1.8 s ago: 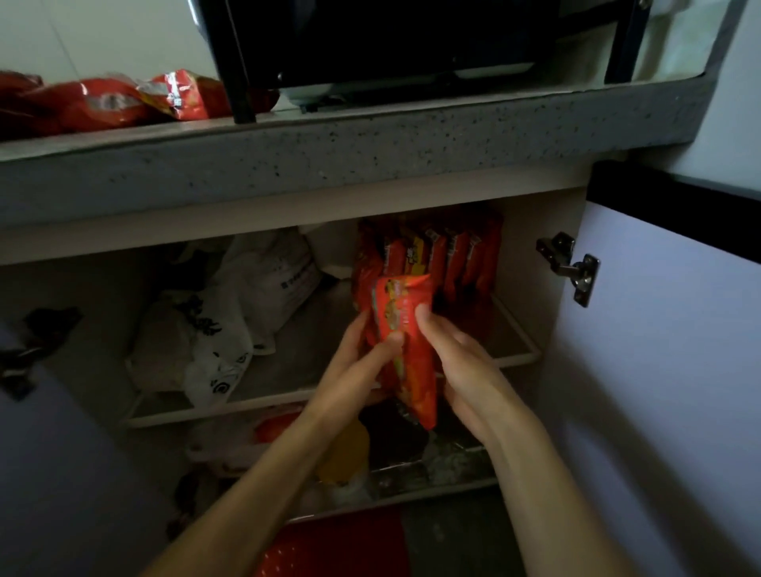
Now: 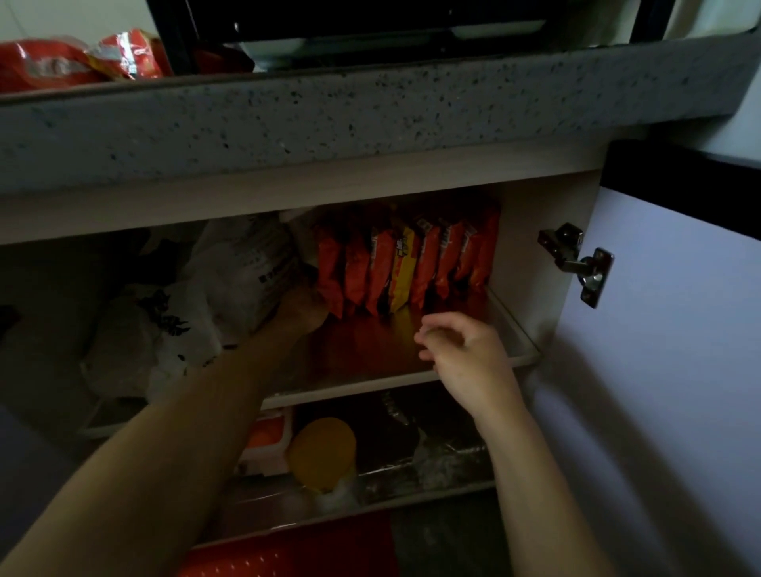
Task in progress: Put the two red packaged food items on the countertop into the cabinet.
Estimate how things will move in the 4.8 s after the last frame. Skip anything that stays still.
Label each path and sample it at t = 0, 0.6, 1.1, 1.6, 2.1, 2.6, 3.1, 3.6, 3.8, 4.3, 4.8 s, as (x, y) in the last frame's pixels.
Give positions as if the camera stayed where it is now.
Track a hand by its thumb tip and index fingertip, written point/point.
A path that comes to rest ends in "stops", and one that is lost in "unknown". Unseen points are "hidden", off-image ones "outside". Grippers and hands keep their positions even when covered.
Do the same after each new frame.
red instant noodle packet: hidden hidden outside outside outside outside outside hidden hidden hidden (274, 528)
red instant noodle packet: (143, 56) (143, 56) (143, 56) (143, 56) (118, 54) (138, 73) (62, 76) (17, 92) outside (317, 331) (409, 414)
left hand: (343, 302)/(331, 299) (209, 329)/(218, 316) outside outside outside outside outside outside outside unknown
right hand: (422, 326)/(415, 318) (327, 358)/(322, 344) outside outside (91, 43)/(89, 16) (122, 42)/(114, 29) outside/(10, 21) outside outside unknown

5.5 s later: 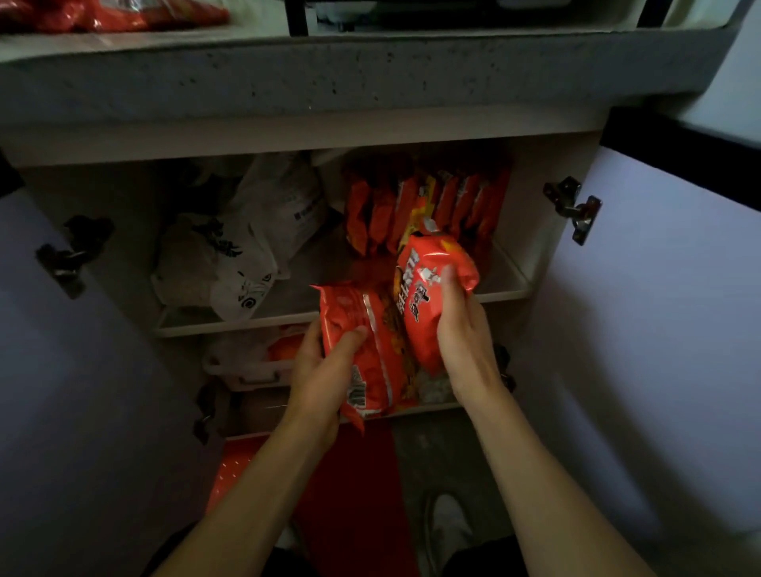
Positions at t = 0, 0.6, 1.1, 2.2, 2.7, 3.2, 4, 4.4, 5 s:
red instant noodle packet: (366, 351) (320, 265) (337, 205) (347, 219) stops
red instant noodle packet: (430, 297) (476, 286) (464, 266) (456, 264) (436, 265) (424, 270) (302, 210) (322, 225) (319, 210)
left hand: (363, 329)/(358, 312) (313, 243)/(301, 235) (333, 212)/(310, 201) (359, 214)/(344, 213) (369, 227)/(353, 222) (369, 269)/(374, 249) (315, 212)/(307, 196) (339, 248)/(318, 225) (346, 218)/(312, 197)
right hand: (443, 263)/(436, 264) (454, 290)/(475, 271) (440, 275)/(463, 251) (427, 279)/(450, 248) (411, 278)/(431, 247) (398, 279)/(415, 254) (364, 240)/(347, 221) (383, 245)/(375, 227) (392, 237)/(376, 233)

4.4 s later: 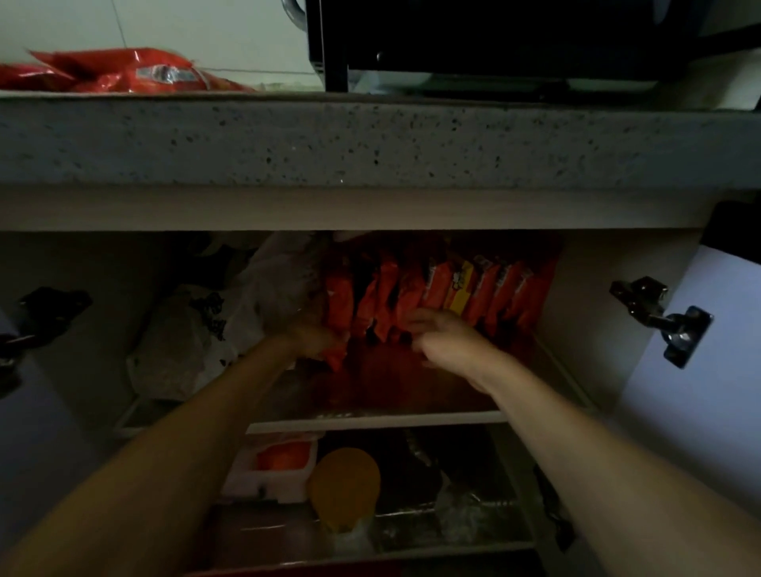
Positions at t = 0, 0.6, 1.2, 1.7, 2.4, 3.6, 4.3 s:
red instant noodle packet: (338, 307) (336, 290) (341, 285) (332, 279) (329, 302) stops
left hand: (354, 335)/(333, 305) (366, 301)/(329, 275) (373, 283)/(338, 263) (371, 280)/(336, 260) (408, 316)/(423, 274) outside outside
right hand: (409, 340)/(400, 316) (420, 329)/(401, 323) (415, 323)/(429, 270) (405, 304)/(417, 254) (453, 315)/(485, 273) outside outside

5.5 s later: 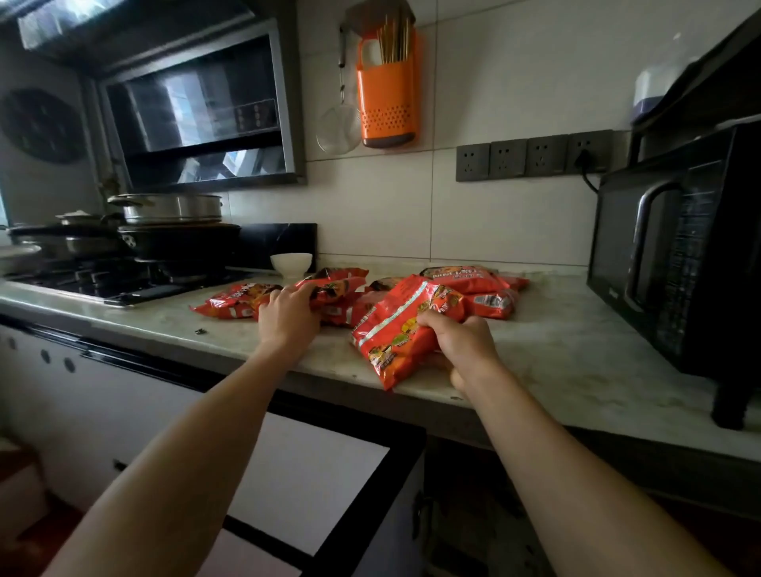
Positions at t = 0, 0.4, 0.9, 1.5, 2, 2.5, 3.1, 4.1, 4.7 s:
red instant noodle packet: (319, 289) (326, 321) (552, 542) outside outside outside outside outside outside
red instant noodle packet: (404, 327) (436, 330) outside outside outside outside outside outside outside
left hand: (311, 309)/(315, 281) (338, 344)/(331, 305) (528, 455)/(519, 413) outside outside outside outside outside outside
right hand: (413, 313)/(427, 314) (440, 321)/(458, 318) outside outside outside outside outside outside outside

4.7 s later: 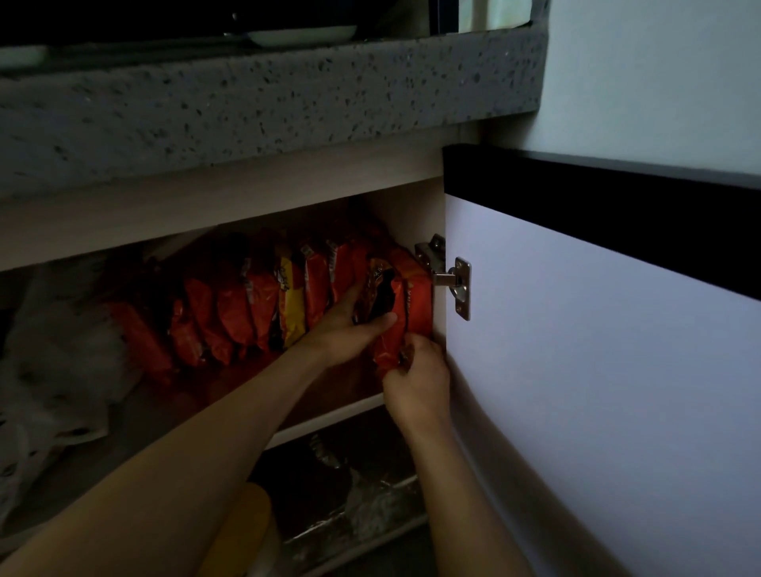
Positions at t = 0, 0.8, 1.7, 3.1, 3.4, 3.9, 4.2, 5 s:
red instant noodle packet: (383, 312) (366, 306) stops
red instant noodle packet: (415, 297) (399, 289) stops
left hand: (398, 310)/(367, 271) (373, 354)/(356, 322) unknown
right hand: (389, 360)/(390, 337) (405, 369)/(396, 340) unknown

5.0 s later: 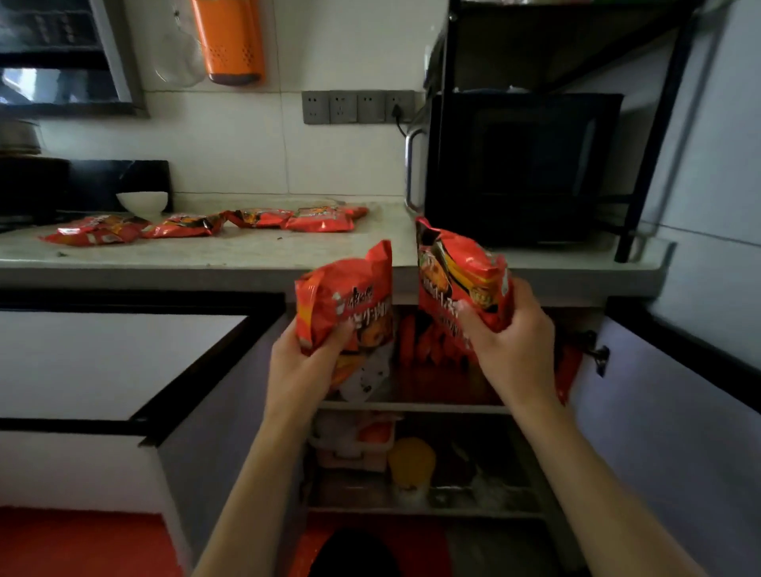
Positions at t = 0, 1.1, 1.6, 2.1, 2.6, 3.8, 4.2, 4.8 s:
red instant noodle packet: (348, 319) (508, 374) (534, 365) (535, 356) hidden (536, 359) stops
red instant noodle packet: (461, 285) (563, 382) (573, 385) (582, 379) (548, 384) (512, 373) (518, 365) (521, 361)
left hand: (353, 321)/(349, 311) (502, 355)/(498, 354) (539, 389)/(528, 364) (540, 379)/(525, 352) (509, 372)/(514, 366) (512, 386)/(505, 365) (525, 375)/(508, 345) (535, 396)/(509, 344)
right hand: (459, 298)/(480, 278) (554, 389)/(569, 387) (559, 392)/(579, 391) (569, 386)/(588, 385) (563, 375)/(576, 373) (528, 382)/(517, 371) (548, 396)/(541, 381) (546, 374)/(576, 360)

